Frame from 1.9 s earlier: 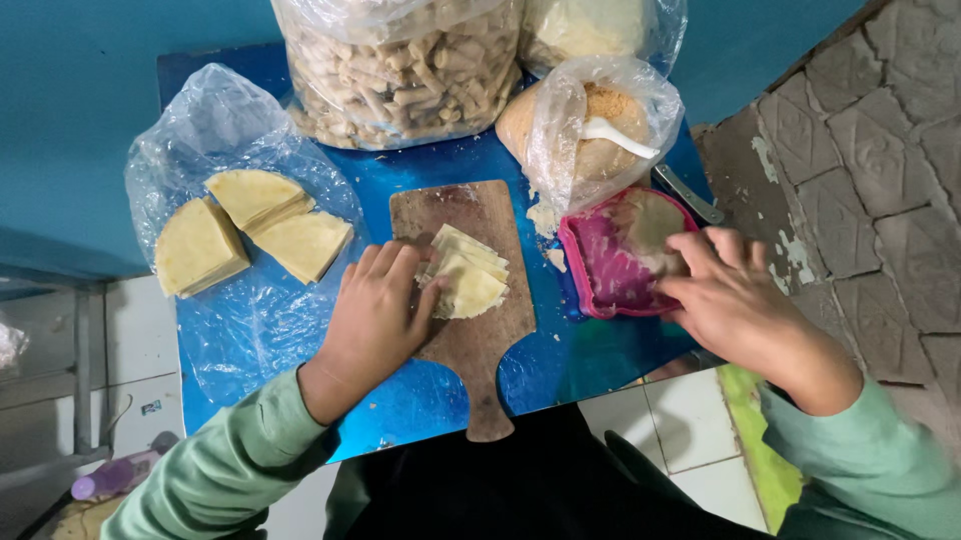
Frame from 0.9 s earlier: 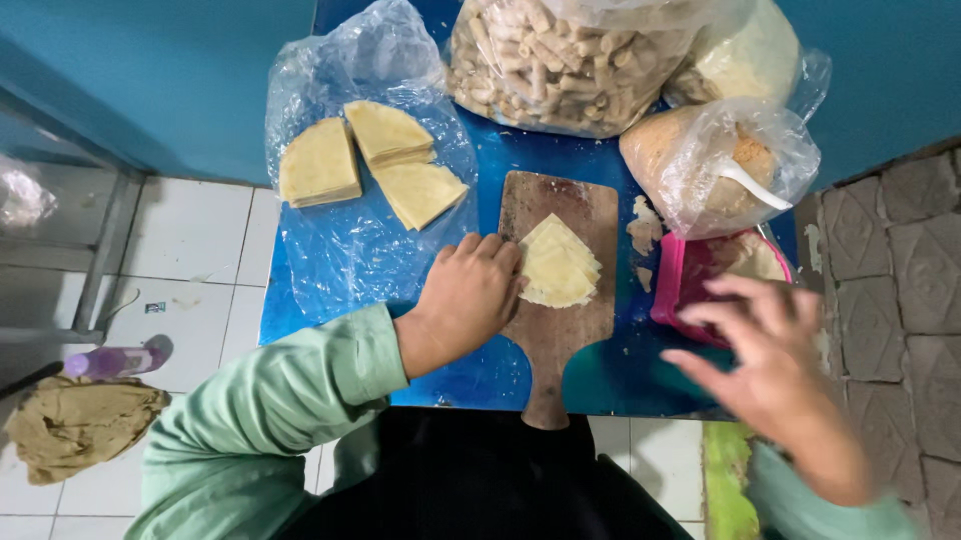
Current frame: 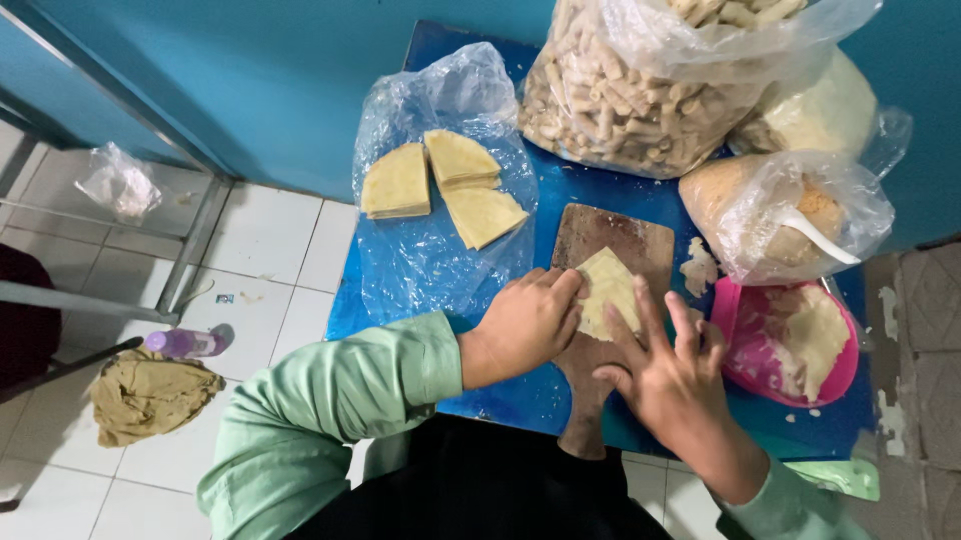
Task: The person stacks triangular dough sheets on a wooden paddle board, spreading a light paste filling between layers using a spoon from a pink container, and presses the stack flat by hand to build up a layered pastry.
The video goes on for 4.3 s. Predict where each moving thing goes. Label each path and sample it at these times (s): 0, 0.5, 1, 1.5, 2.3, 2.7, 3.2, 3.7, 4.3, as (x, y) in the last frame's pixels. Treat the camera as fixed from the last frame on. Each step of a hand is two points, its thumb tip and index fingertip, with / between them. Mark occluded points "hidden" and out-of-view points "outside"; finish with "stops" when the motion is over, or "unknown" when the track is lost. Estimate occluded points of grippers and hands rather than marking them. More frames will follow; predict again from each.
white plastic spoon: (811, 233) (817, 227) (820, 201) (818, 204) (715, 321) (627, 320) (827, 265) (818, 218) (818, 218)
left hand: (577, 307)/(574, 290) (572, 333)/(573, 308) (582, 324)/(582, 298) (591, 321)/(587, 301) (576, 318)/(576, 293) (575, 316)/(573, 289) (576, 315)/(579, 293) (591, 318)/(603, 287) (586, 320)/(603, 290)
right hand: (598, 368)/(609, 312) (818, 257)/(835, 260) (834, 210)/(835, 197) (864, 200)/(849, 196) (777, 328)/(763, 322) (669, 351)/(656, 336) (877, 324)/(856, 315) (649, 330)/(657, 318) (621, 324)/(622, 315)

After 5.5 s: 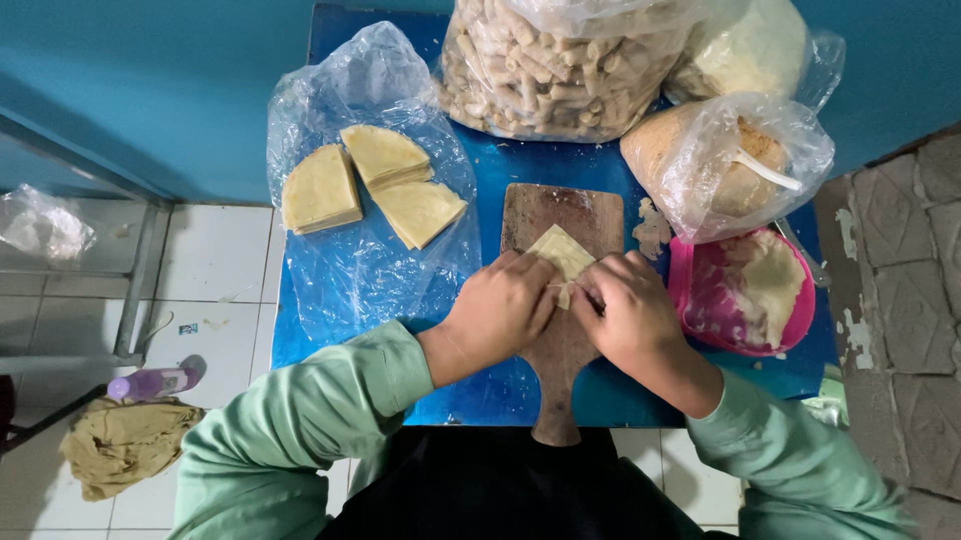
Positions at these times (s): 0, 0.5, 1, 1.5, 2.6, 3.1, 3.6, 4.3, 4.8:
white plastic spoon: (761, 170) (761, 170) (761, 170) (761, 170) (761, 170) (761, 170) (761, 170) (768, 143) (765, 144)
triangular dough sheet: (565, 282) (563, 284) (564, 290) (564, 284) (560, 250) hidden hidden hidden hidden
left hand: (555, 292)/(549, 281) (547, 299)/(551, 276) (548, 289)/(547, 282) (547, 291)/(553, 276) (553, 292)/(548, 251) (640, 199)/(664, 164) outside outside unknown
right hand: (573, 289)/(589, 291) (574, 297)/(569, 282) (579, 295)/(582, 284) (582, 287)/(576, 279) (589, 263)/(579, 226) (681, 299)/(689, 257) (784, 254)/(777, 239) (767, 149)/(771, 132) (791, 135)/(773, 134)

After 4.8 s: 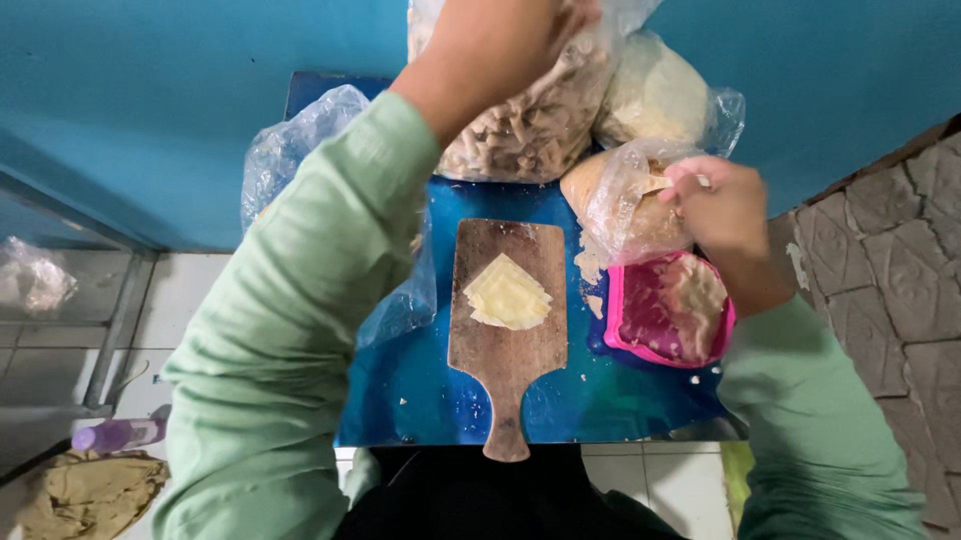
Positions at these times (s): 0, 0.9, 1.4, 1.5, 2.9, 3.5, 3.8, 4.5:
white plastic spoon: (670, 183) (681, 190) (632, 261) (590, 281) (664, 202) stops
right hand: (681, 174)/(669, 174) (699, 187)/(690, 183) (671, 265)/(658, 260) (622, 280)/(612, 276) (620, 333)/(625, 318) (606, 359)/(620, 344) (618, 365)/(626, 344) (568, 342)/(548, 308)

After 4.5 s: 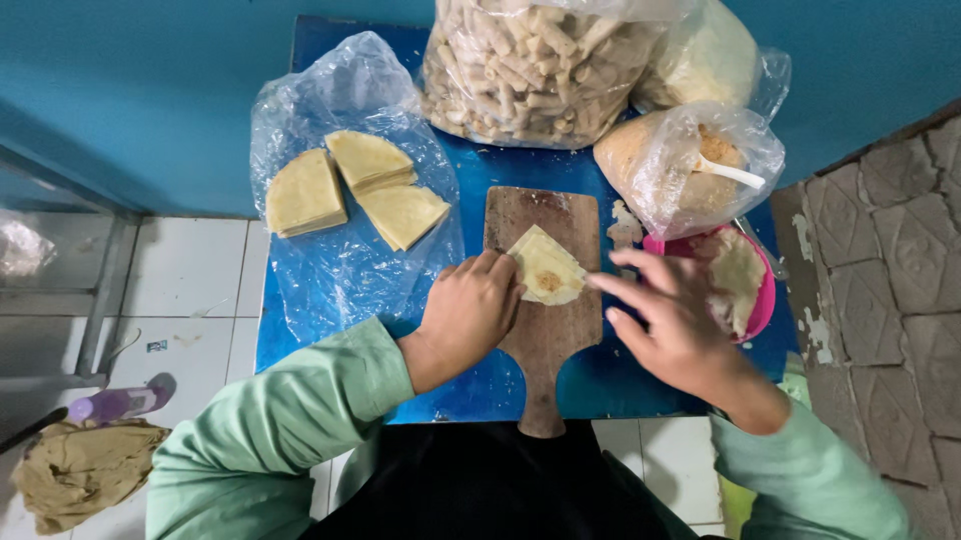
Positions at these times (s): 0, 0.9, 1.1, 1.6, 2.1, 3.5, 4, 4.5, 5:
left hand: (520, 289)/(507, 276) (515, 284)/(507, 280) (523, 288)/(518, 282) (541, 283)/(544, 270) (541, 282)/(548, 269) (542, 297)/(542, 280) (534, 273)/(537, 273) stops
right hand: (619, 318)/(601, 283) (581, 294)/(585, 278) (574, 290)/(591, 281) (574, 289)/(582, 260) (572, 286)/(579, 243) (568, 281)/(573, 280) (555, 294)/(569, 276) (550, 289)/(567, 274) (561, 275)/(571, 273)

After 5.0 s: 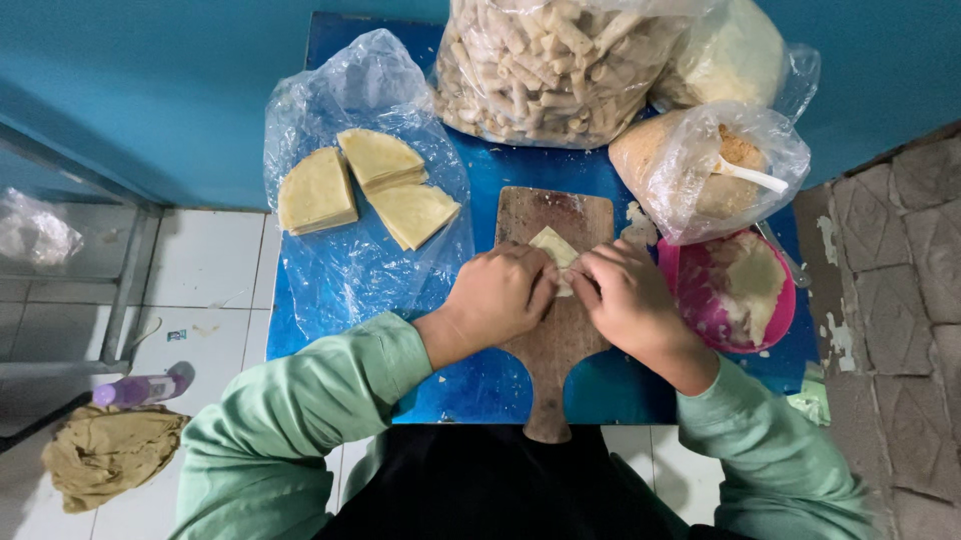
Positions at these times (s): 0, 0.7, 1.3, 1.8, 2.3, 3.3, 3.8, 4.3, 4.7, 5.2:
triangular dough sheet: (563, 274) (557, 267) (559, 268) (553, 264) (552, 262) (546, 240) (546, 227) (510, 225) (520, 247) hidden
left hand: (550, 278)/(544, 273) (544, 275)/(545, 269) (548, 285)/(541, 271) (542, 269)/(545, 264) (538, 273)/(541, 261) (536, 272)/(536, 234) (544, 263)/(539, 224) (512, 228)/(512, 219) (524, 256)/(515, 239) (555, 167)/(555, 136)
right hand: (571, 279)/(581, 276) (570, 273)/(563, 264) (575, 279)/(563, 271) (564, 271)/(567, 265) (564, 263)/(561, 259) (569, 266)/(551, 244) (573, 247)/(578, 206) (577, 272)/(547, 239) (594, 287)/(554, 250) (601, 336)/(587, 310)

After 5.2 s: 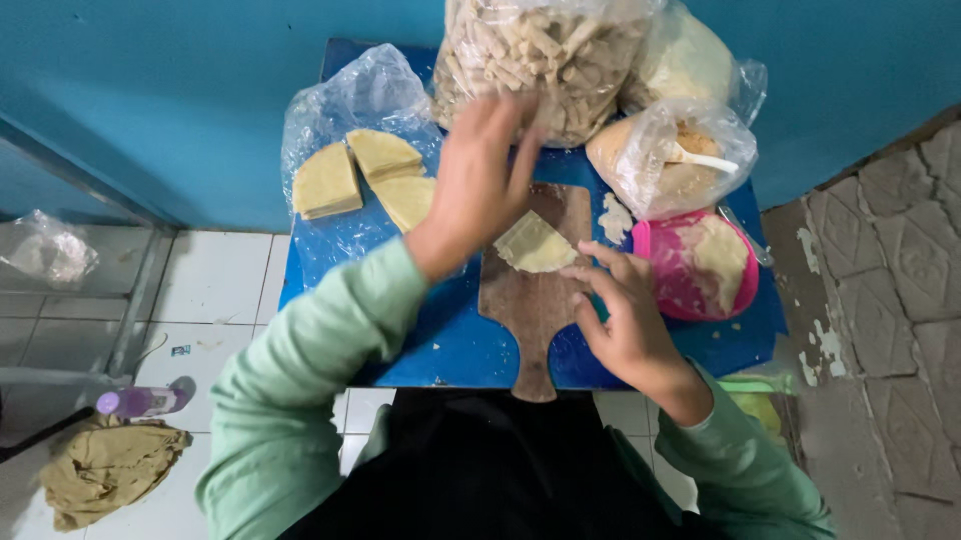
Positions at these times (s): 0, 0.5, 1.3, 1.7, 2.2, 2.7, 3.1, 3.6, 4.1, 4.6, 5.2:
white plastic spoon: (700, 159) (700, 159) (700, 159) (700, 159) (700, 159) (700, 159) (700, 159) (694, 148) (695, 144) (710, 189) (545, 293)
right hand: (583, 298)/(569, 273) (659, 348)/(670, 308) (695, 329)/(712, 306) (672, 333)/(685, 297) (563, 297)/(518, 268) (569, 287)/(523, 257) (559, 313)/(525, 287) (688, 154)/(709, 142) (708, 136)/(699, 140) (745, 197)/(734, 191) (586, 310)/(568, 299)

